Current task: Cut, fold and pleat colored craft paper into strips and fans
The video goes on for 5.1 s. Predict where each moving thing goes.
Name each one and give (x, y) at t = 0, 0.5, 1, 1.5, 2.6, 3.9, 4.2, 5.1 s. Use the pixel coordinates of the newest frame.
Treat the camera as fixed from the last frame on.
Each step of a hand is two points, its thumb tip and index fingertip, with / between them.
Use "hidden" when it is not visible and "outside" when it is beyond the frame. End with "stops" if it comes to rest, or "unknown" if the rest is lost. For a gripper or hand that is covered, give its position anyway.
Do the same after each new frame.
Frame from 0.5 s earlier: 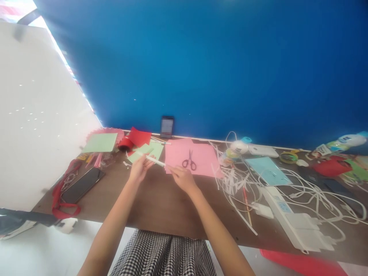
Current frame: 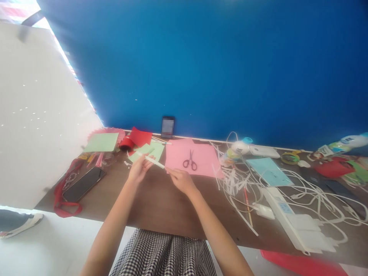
light green paper strip: (155, 162) (157, 165) (159, 164) (161, 169) (156, 177) (155, 186) stops
light green paper strip: hidden hidden hidden hidden hidden (143, 160) (157, 164) (163, 169)
thin roll of white tape: (174, 173) (177, 176) (179, 177) hidden (204, 178) (187, 185) (181, 190) (174, 187)
left hand: (144, 154)/(148, 154) (160, 163)/(162, 162) (160, 162)/(163, 161) (171, 174)/(173, 175) (154, 161)/(157, 162) (148, 163)/(150, 161) (160, 167)/(158, 161) (166, 174)/(166, 166)
right hand: (172, 173)/(165, 168) (176, 176)/(168, 170) (175, 174)/(172, 169) (176, 175)/(173, 173) (202, 174)/(199, 170) (187, 176)/(185, 175) (176, 179)/(174, 179) (169, 173)/(168, 175)

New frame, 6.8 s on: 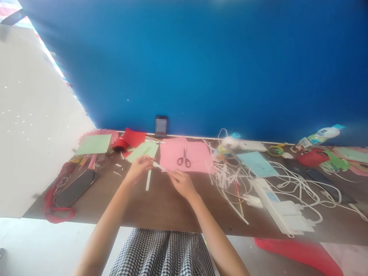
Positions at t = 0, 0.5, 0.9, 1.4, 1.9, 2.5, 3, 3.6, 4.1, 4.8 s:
light green paper strip: (158, 165) (162, 166) (160, 165) (160, 165) (159, 164) (159, 164) (160, 166) (159, 170) (164, 174) (164, 175)
thin roll of white tape: (173, 175) (174, 176) (175, 176) (176, 172) (176, 172) (179, 177) (180, 178) (179, 179) hidden hidden
left hand: (152, 161)/(152, 160) (159, 162)/(163, 162) (153, 159)/(157, 158) (150, 158)/(153, 156) (149, 157)/(155, 156) (159, 160)/(162, 157) (157, 160)/(161, 157) (150, 163)/(147, 153) (169, 181)/(173, 181) (169, 178)/(172, 183)
right hand: (172, 175)/(165, 170) (172, 176)/(166, 171) (174, 176)/(168, 171) (178, 177)/(169, 172) (177, 176)/(168, 171) (177, 178)/(171, 173) (176, 178)/(173, 169) (174, 177)/(170, 175) (176, 178)/(173, 177) (177, 179)/(173, 179)

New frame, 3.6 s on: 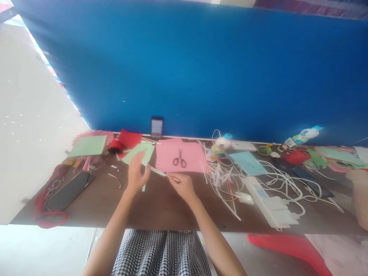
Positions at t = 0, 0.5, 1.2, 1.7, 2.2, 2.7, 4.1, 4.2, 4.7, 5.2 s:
light green paper strip: (156, 170) (161, 174) (161, 174) (153, 179) (150, 179) (144, 179) (152, 176) (150, 175) (148, 176) (147, 176)
thin roll of white tape: (175, 179) hidden hidden (196, 183) (204, 194) (211, 190) hidden hidden (218, 178) (218, 178)
left hand: (146, 163)/(143, 153) (165, 181)/(169, 180) (165, 178)/(168, 183) (158, 164)/(162, 163) (153, 162)/(156, 162) (148, 162)/(152, 159) (151, 161)/(154, 160) (152, 161)/(154, 160) stops
right hand: (170, 176)/(167, 175) (172, 178)/(170, 177) (173, 178)/(170, 178) (200, 175)/(198, 171) (215, 178)/(225, 170) (221, 180)/(217, 176) (194, 176)/(194, 173) (178, 170)/(176, 166) (157, 161)/(154, 160) (157, 162)/(154, 161)

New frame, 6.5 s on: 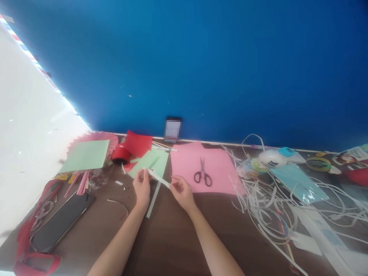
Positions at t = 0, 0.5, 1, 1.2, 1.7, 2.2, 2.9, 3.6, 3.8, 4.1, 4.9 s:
light green paper strip: (158, 178) (159, 176) (158, 175) (158, 174) (155, 172) (159, 173) (161, 178) (171, 174) (171, 173) (171, 174) (165, 174)
left hand: (147, 170)/(147, 169) (161, 175)/(158, 174) (167, 180)/(166, 177) (167, 180)/(165, 176) (162, 176)/(162, 174) (165, 177)/(163, 172) (166, 179)/(169, 177) (168, 181)/(170, 179) (169, 183)/(170, 183) (169, 184)/(171, 185) (166, 180)/(165, 185)
right hand: (171, 185)/(171, 178) (168, 185)/(167, 187) (170, 182)/(170, 187) (171, 182)/(170, 187) (170, 183)/(170, 187) (175, 181)/(171, 182) (170, 183)/(170, 181) (173, 181)/(171, 182) (172, 183)/(172, 185) (172, 183)/(172, 186) (175, 184)/(171, 182)

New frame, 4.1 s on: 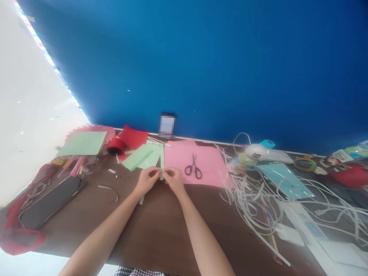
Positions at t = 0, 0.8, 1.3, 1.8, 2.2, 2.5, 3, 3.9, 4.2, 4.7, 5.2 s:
light green paper strip: (162, 163) (156, 162) (158, 162) (159, 163) (167, 162) (182, 177) (182, 178) (179, 175) stops
black-handled scissors: (194, 167) (194, 167) (190, 172) (199, 182) (212, 184) stops
pink paper sheets: (196, 164) (196, 164) (195, 164) (194, 172) stops
left hand: (160, 172)/(161, 173) (157, 167)/(156, 173) (159, 170)/(159, 171) (161, 173)/(155, 174) (165, 178)/(164, 174) (164, 179)/(168, 175) (165, 174)/(162, 170) (166, 179)/(165, 175) (166, 181)/(166, 177) (165, 182)/(166, 178) (167, 183)/(167, 180)
right hand: (163, 171)/(163, 174) (166, 173)/(162, 171) (187, 176)/(189, 167) (199, 183)/(193, 180) (184, 180)/(186, 169) (177, 174)/(184, 164) (179, 176)/(185, 166) (171, 179)/(167, 178) (171, 180)/(168, 181) stops

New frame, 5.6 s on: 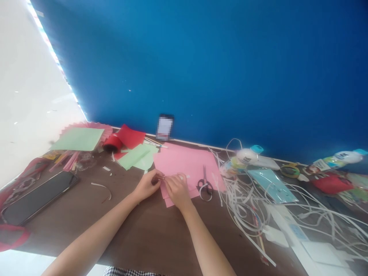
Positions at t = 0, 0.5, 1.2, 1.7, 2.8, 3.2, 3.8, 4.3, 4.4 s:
light green paper strip: (174, 176) (173, 176) (170, 177) (167, 178) (166, 180) (164, 190) (164, 194) stops
left hand: (161, 181)/(163, 178) (159, 182)/(164, 179) (159, 183)/(163, 177) (161, 182)/(161, 177) (163, 182)/(160, 177) (161, 189)/(166, 182) (161, 191)/(165, 186) stops
right hand: (168, 181)/(163, 181) (168, 182)/(163, 183) (168, 180)/(166, 180) (178, 174)/(176, 175) (169, 182)/(166, 179) (170, 193)/(168, 195) (164, 196)/(165, 197) (166, 195)/(168, 198) (166, 195)/(169, 198)

